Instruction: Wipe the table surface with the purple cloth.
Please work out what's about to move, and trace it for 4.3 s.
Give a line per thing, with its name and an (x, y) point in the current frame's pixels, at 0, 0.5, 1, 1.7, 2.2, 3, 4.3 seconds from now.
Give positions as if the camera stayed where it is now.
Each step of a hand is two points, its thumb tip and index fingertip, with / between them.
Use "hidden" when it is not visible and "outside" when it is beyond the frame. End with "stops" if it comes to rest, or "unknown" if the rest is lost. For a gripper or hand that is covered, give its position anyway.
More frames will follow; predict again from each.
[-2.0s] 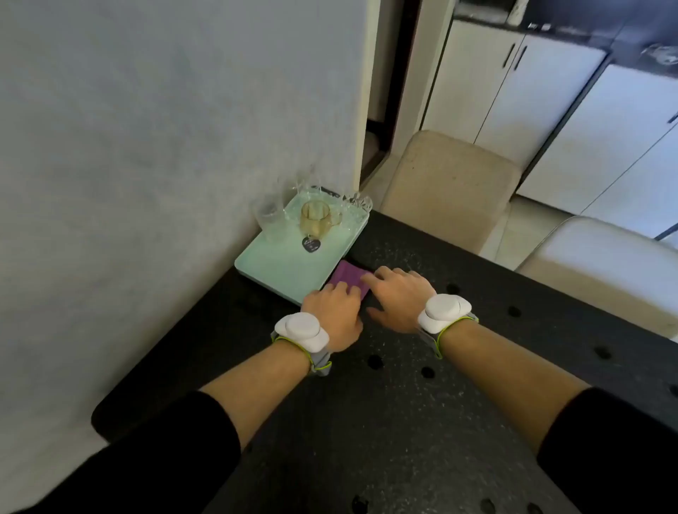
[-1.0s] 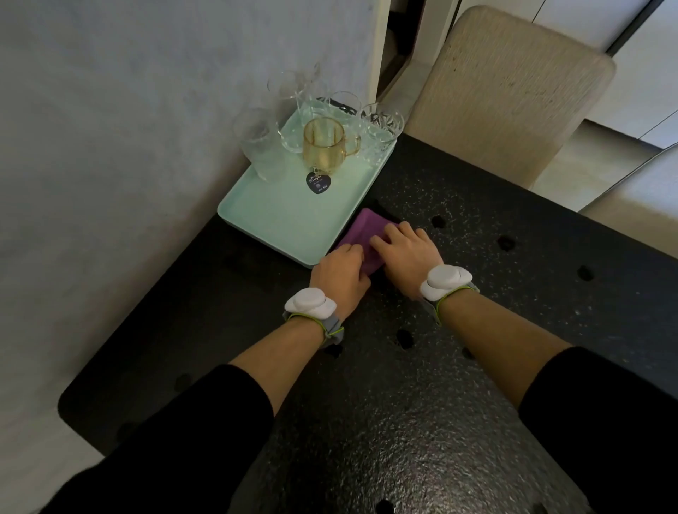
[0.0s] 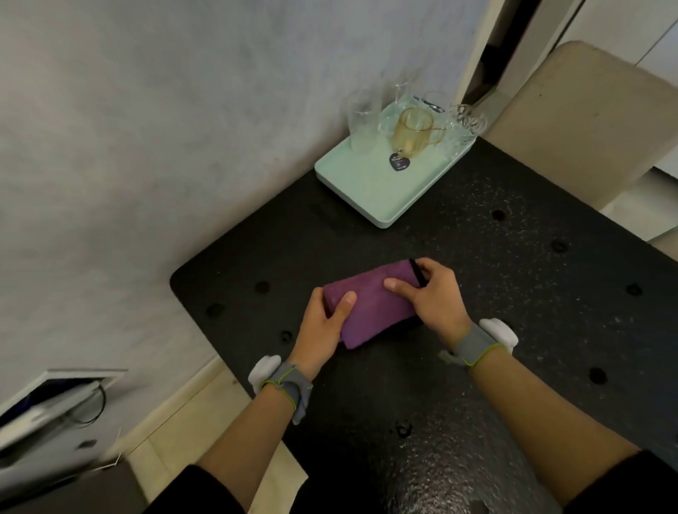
folded purple cloth: (373, 302) (332, 355) (306, 368) (306, 375) (250, 323) (201, 264) (237, 283)
left hand: (353, 294)/(346, 291) (310, 367)/(298, 348) (282, 388)/(264, 363) (307, 404)/(293, 367) (252, 348)/(234, 320) (203, 284)/(188, 262) (235, 293)/(224, 268)
right hand: (385, 281)/(398, 268) (348, 335)/(359, 314) (329, 365)/(339, 335) (320, 397)/(315, 355) (263, 340)/(252, 306) (209, 277)/(204, 251) (244, 294)/(240, 263)

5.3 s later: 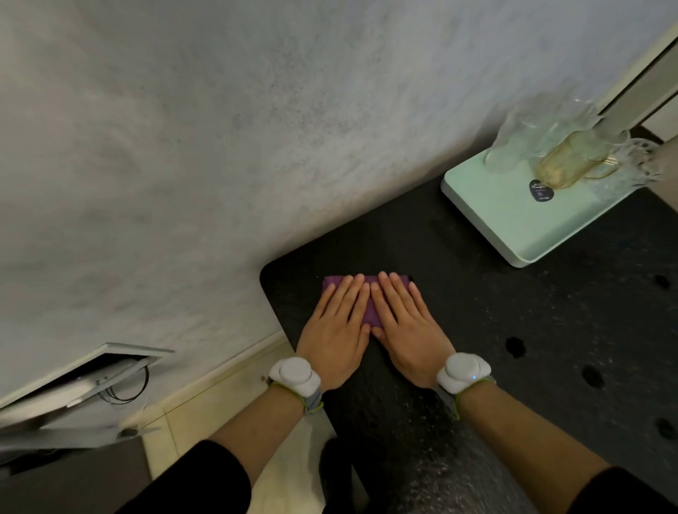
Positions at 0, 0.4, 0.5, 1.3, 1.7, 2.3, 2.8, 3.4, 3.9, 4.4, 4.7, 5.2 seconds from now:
folded purple cloth: (369, 302) (383, 347) (383, 333) (417, 210) (425, 262) (433, 382) (457, 305) (469, 275) (480, 349) (502, 391) (538, 329) (567, 302)
left hand: (366, 327)/(361, 288) (380, 371)/(374, 328) (381, 356)/(374, 314) (413, 220)/(410, 193) (418, 280)/(421, 247) (426, 408)/(427, 361) (453, 320)/(456, 283) (460, 294)/(466, 261) (469, 369)/(477, 330) (492, 405)/(505, 365) (527, 341)/(539, 309) (552, 313)/(565, 284)
right hand: (376, 329)/(379, 289) (389, 375)/(392, 330) (392, 358)/(394, 316) (421, 225)/(427, 198) (429, 284)/(437, 250) (437, 412)/(447, 366) (460, 326)/(471, 288) (469, 299)/(482, 268) (476, 376)/(495, 339) (500, 413)/(522, 378) (534, 351)/(554, 323) (562, 322)/(585, 297)

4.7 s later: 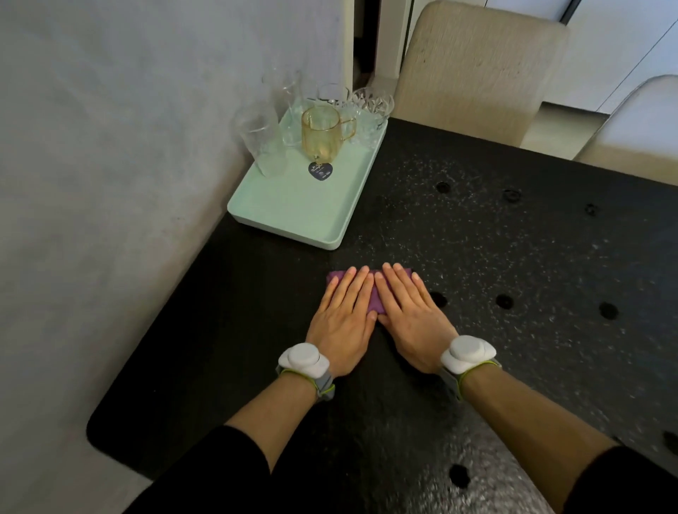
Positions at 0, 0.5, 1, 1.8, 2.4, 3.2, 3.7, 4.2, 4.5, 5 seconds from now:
folded purple cloth: (374, 293) (384, 253) (405, 317) (414, 294) (408, 203) (396, 257) (408, 219) (420, 161) (425, 141) (429, 133)
left hand: (370, 311)/(365, 275) (379, 271)/(375, 239) (402, 340)/(398, 299) (407, 315)/(405, 275) (404, 215)/(400, 190) (388, 276)/(387, 245) (404, 234)/(400, 206) (420, 172)/(417, 147) (426, 151)/(420, 126) (429, 143)/(424, 123)
right hand: (382, 313)/(385, 277) (390, 272)/(394, 239) (413, 341)/(418, 301) (420, 316)/(425, 278) (415, 218)/(420, 191) (405, 277)/(408, 244) (415, 233)/(419, 203) (426, 174)/(429, 150) (433, 155)/(435, 129) (434, 150)/(438, 122)

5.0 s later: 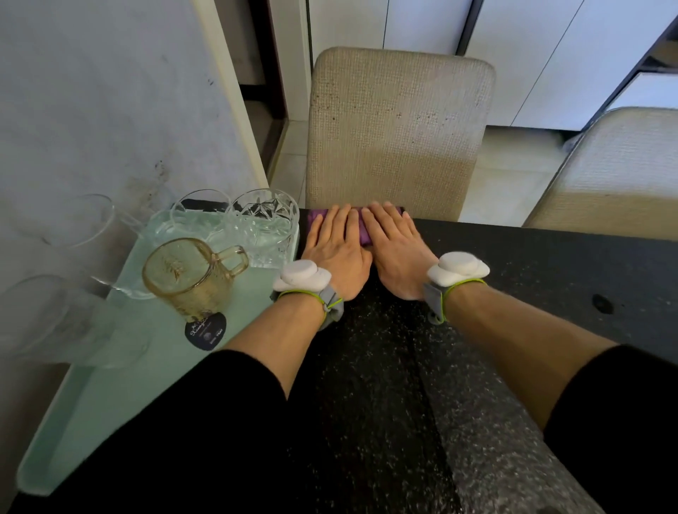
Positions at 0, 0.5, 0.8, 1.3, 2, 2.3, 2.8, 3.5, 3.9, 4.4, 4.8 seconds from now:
folded purple cloth: (360, 227) (403, 327) (425, 344) (421, 248) (442, 263) (476, 316) (503, 341) (482, 230) (521, 287) (590, 394) (584, 311)
left hand: (364, 249)/(350, 212) (412, 365)/(398, 303) (425, 371)/(413, 317) (423, 264)/(409, 228) (448, 286)/(431, 246) (485, 349)/(464, 295) (502, 366)/(491, 313) (484, 246)/(467, 217) (525, 315)/(507, 271) (584, 429)/(573, 366) (600, 335)/(572, 284)
right hand: (373, 248)/(368, 209) (420, 356)/(416, 303) (440, 369)/(435, 317) (432, 265)/(428, 225) (453, 286)/(450, 241) (491, 348)/(489, 294) (522, 371)/(512, 318) (490, 248)/(491, 210) (529, 314)/(529, 268) (610, 425)/(606, 363) (592, 329)/(588, 283)

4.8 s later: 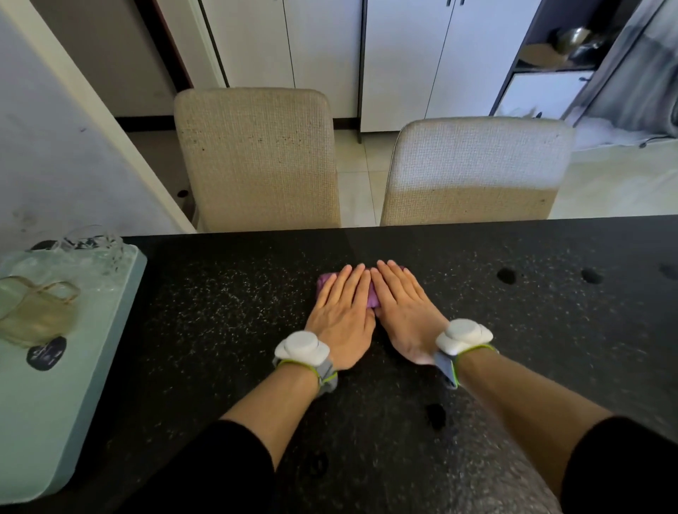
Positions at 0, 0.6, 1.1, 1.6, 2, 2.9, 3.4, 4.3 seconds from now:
folded purple cloth: (370, 290) (370, 232) (413, 323) (442, 364) (432, 274) (436, 277) (447, 343) (445, 231)
left hand: (369, 309)/(365, 270) (371, 250)/(362, 219) (415, 347)/(408, 304) (445, 388)/(433, 338) (432, 289)/(424, 255) (435, 295)/(428, 262) (448, 369)/(437, 320) (451, 246)/(434, 221)
right hand: (377, 304)/(377, 267) (379, 248)/(376, 215) (426, 347)/(424, 302) (452, 383)/(450, 334) (441, 290)/(436, 253) (445, 299)/(442, 260) (459, 365)/(455, 317) (452, 248)/(448, 214)

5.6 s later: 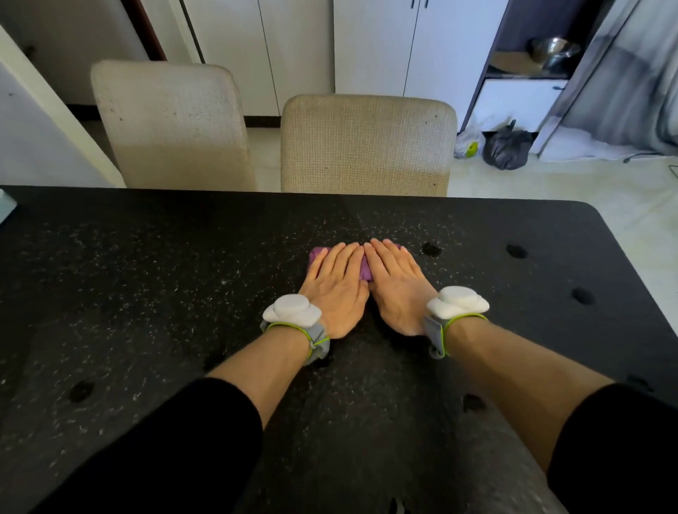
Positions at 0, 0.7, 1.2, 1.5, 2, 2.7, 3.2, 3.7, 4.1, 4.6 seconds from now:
folded purple cloth: (363, 265) (357, 199) (373, 245) (386, 288) (390, 293) (394, 197) (411, 220) (448, 306) (454, 310) (446, 214)
left hand: (363, 276)/(357, 243) (361, 209)/(352, 188) (372, 259)/(367, 229) (385, 306)/(380, 267) (390, 312)/(383, 271) (397, 207)/(386, 186) (416, 233)/(404, 207) (453, 331)/(443, 285) (455, 325)/(446, 283) (449, 226)/(437, 203)
right hand: (371, 281)/(369, 240) (367, 217)/(363, 183) (381, 266)/(379, 226) (395, 312)/(393, 267) (401, 307)/(400, 265) (401, 212)/(398, 182) (420, 240)/(418, 202) (459, 327)/(460, 282) (466, 321)/(465, 278) (452, 228)/(452, 198)

